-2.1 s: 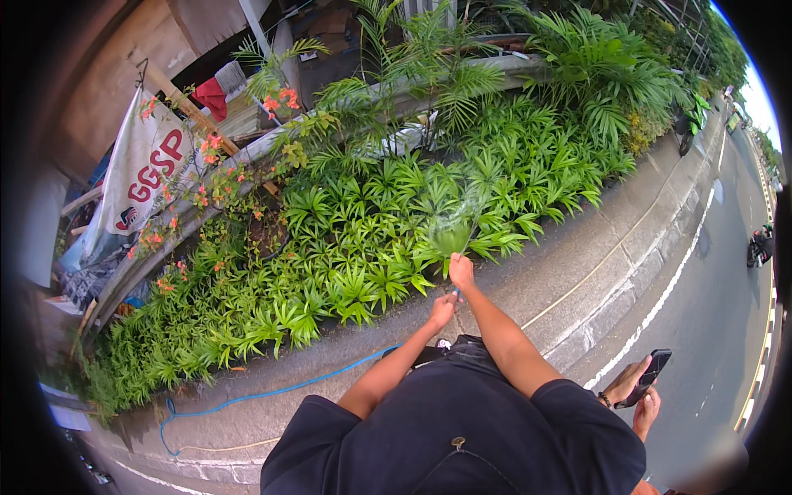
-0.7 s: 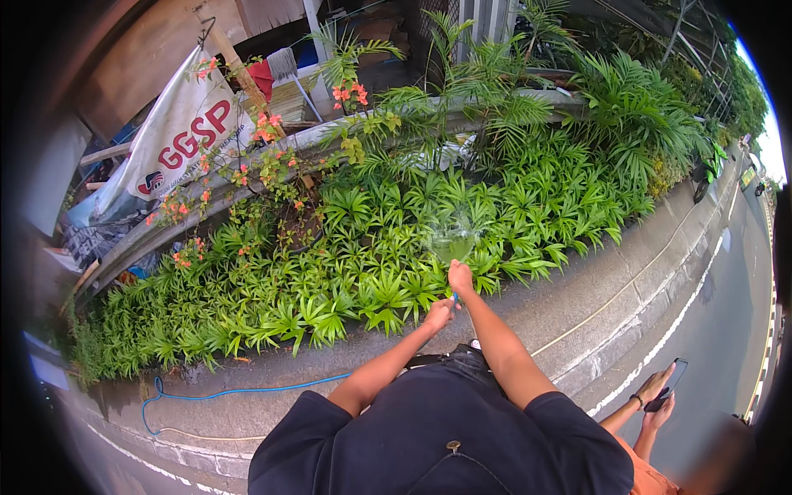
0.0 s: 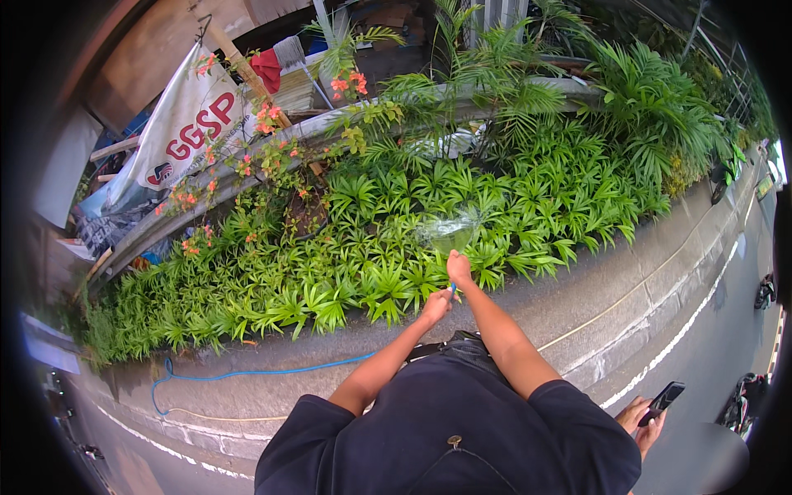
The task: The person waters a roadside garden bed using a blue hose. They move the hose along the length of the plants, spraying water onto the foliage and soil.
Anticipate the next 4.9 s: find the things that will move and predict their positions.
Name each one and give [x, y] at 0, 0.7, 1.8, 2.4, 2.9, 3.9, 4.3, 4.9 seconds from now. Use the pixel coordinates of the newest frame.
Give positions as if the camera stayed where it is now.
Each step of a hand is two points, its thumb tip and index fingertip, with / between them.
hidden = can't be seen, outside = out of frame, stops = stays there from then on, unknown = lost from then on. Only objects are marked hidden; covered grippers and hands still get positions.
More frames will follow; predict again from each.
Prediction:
blue garden hose: [453, 288] [473, 294] [497, 289] [519, 277] [518, 280] [521, 269] [514, 277] [489, 283]
left hand: [450, 288]/[456, 300] [472, 294]/[476, 305] [497, 288]/[499, 299] [519, 277]/[519, 288] [519, 279]/[520, 291] [518, 272]/[511, 287] [511, 278]/[503, 295] [487, 285]/[478, 302]
right hand: [454, 250]/[451, 264] [478, 258]/[472, 269] [512, 252]/[504, 260] [537, 241]/[529, 248] [536, 247]/[527, 256] [535, 236]/[526, 248] [524, 244]/[517, 256] [495, 254]/[490, 264]

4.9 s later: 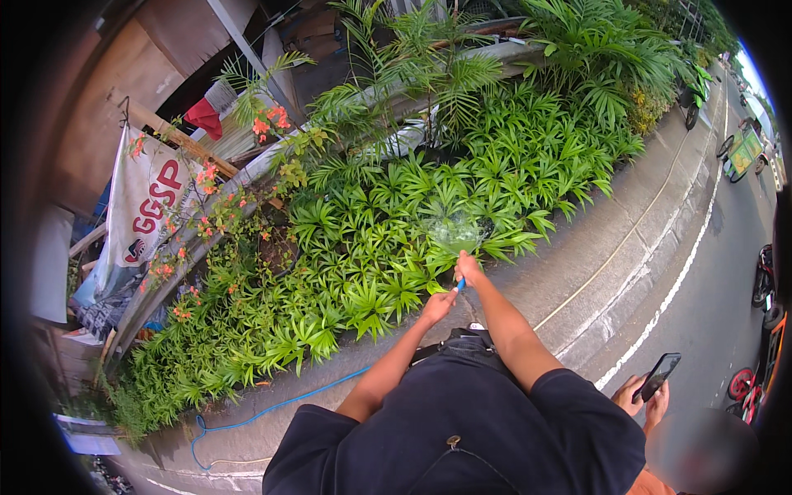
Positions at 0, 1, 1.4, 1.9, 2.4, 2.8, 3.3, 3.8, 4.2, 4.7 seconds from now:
blue garden hose: [460, 285] [471, 283] [476, 286] [481, 282] [499, 275] [499, 265] [487, 257] [493, 256] [501, 261] [500, 254]
left hand: [456, 289]/[452, 307] [468, 289]/[465, 305] [474, 291]/[471, 307] [479, 287]/[478, 302] [497, 279]/[494, 294] [498, 269]/[493, 284] [482, 260]/[479, 275] [490, 256]/[486, 273] [498, 261]/[494, 278] [498, 255]/[494, 272]
right hand: [461, 251]/[459, 263] [473, 245]/[467, 260] [481, 248]/[476, 261] [486, 244]/[479, 256] [504, 238]/[497, 250] [510, 229]/[504, 238] [497, 221]/[490, 230] [507, 218]/[500, 227] [507, 227]/[501, 242] [509, 220]/[501, 234]

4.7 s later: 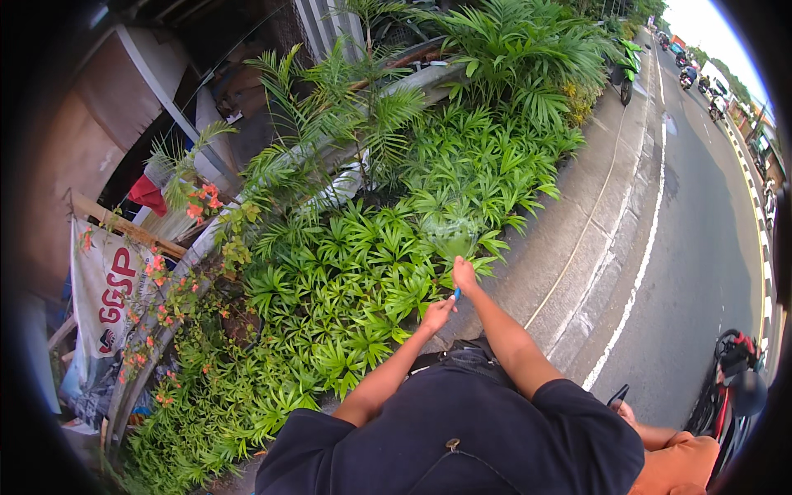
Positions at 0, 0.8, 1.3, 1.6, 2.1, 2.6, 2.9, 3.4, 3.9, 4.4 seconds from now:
blue garden hose: [457, 293] [461, 293] [463, 287] [451, 296] [437, 298] [437, 300] [438, 301] [462, 307] [499, 311] [511, 311]
left hand: [454, 296]/[454, 313] [456, 297]/[458, 311] [458, 292]/[462, 303] [447, 299]/[450, 311] [433, 302]/[438, 315] [432, 304]/[439, 316] [434, 305]/[440, 320] [459, 310]/[464, 326] [500, 315]/[503, 327] [516, 318]/[518, 326]
right hand: [459, 256]/[454, 272] [466, 255]/[460, 270] [470, 249]/[464, 262] [455, 258]/[449, 275] [436, 260]/[433, 276] [433, 263]/[432, 280] [431, 267]/[431, 283] [453, 276]/[453, 290] [485, 277]/[486, 294] [491, 278]/[495, 293]

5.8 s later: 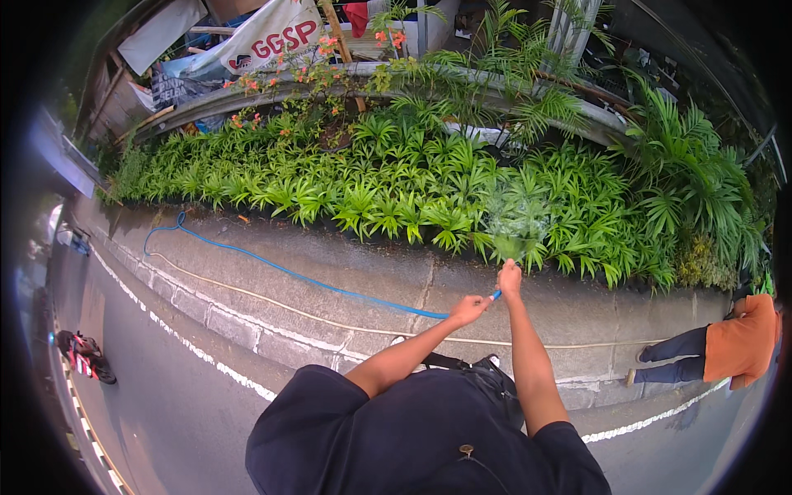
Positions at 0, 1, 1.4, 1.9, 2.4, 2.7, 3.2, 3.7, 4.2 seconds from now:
blue garden hose: [495, 296] [543, 286] [535, 262] [544, 251] [581, 233] [588, 243] [558, 261] [529, 282] [477, 264]
left hand: [491, 299]/[483, 310] [536, 282]/[538, 302] [530, 270]/[528, 280] [539, 262]/[532, 270] [572, 239]/[566, 255] [569, 251]/[556, 269] [462, 282]/[459, 283] [410, 274]/[421, 273] [331, 290]/[343, 279]
right hand: [510, 261]/[500, 274] [551, 239]/[547, 251] [549, 221]/[544, 229] [558, 215]/[552, 224] [593, 209]/[588, 213] [611, 199]/[604, 198] [625, 199]/[614, 202] [594, 208]/[588, 222] [581, 202]/[576, 213]

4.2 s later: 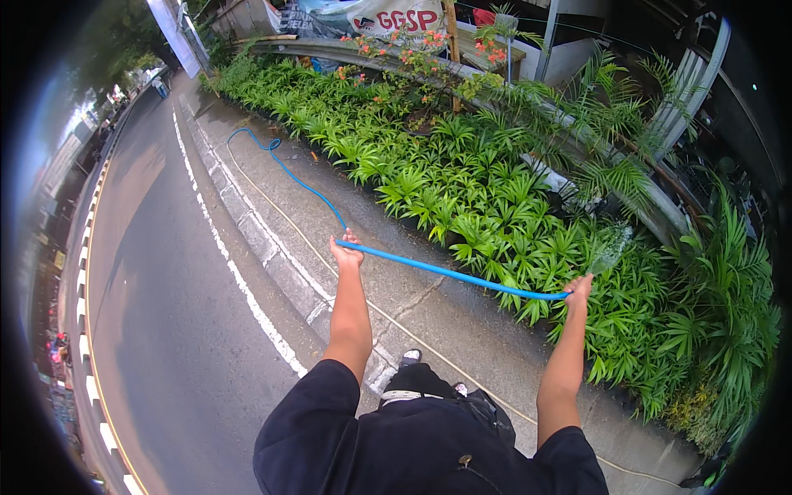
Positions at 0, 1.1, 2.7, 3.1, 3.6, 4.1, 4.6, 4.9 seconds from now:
blue garden hose: [458, 276] [457, 371] [523, 329] [491, 340] [486, 353] [494, 364] [531, 404] [553, 430]
left hand: [332, 234]/[346, 231] [418, 259]/[419, 250] [506, 328]/[512, 336] [487, 350]/[475, 364] [482, 359]/[470, 371] [491, 371]/[477, 384] [527, 412]/[510, 421] [551, 438]/[532, 440]
right hand: [593, 275]/[582, 283] [573, 276]/[566, 290] [557, 277]/[549, 290] [509, 300]/[503, 313] [506, 313]/[496, 325] [509, 321]/[498, 337] [560, 373]/[546, 377] [589, 408]/[575, 409]

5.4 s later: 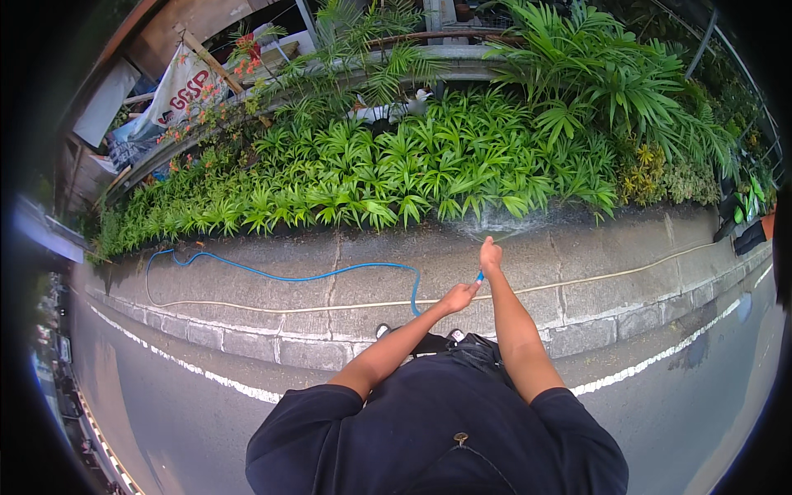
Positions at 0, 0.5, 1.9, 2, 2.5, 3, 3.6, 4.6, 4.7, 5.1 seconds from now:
blue garden hose: [480, 277] [427, 277] [255, 291] [252, 291] [244, 290] [238, 294] [259, 280] [251, 299] [250, 300] [257, 299]
left hand: [478, 282]/[468, 301] [424, 282]/[420, 303] [252, 300]/[265, 309] [249, 301]/[262, 310] [242, 299]/[255, 308] [237, 302]/[250, 310] [256, 289]/[267, 298] [250, 302]/[260, 313] [249, 304]/[258, 314] [256, 300]/[264, 312]
right hand: [489, 238]/[483, 252] [428, 237]/[424, 253] [246, 257]/[247, 268] [242, 258]/[243, 269] [232, 255]/[235, 266] [224, 259]/[227, 270] [254, 241]/[253, 256] [241, 257]/[243, 273] [238, 259]/[240, 275] [248, 256]/[251, 272]

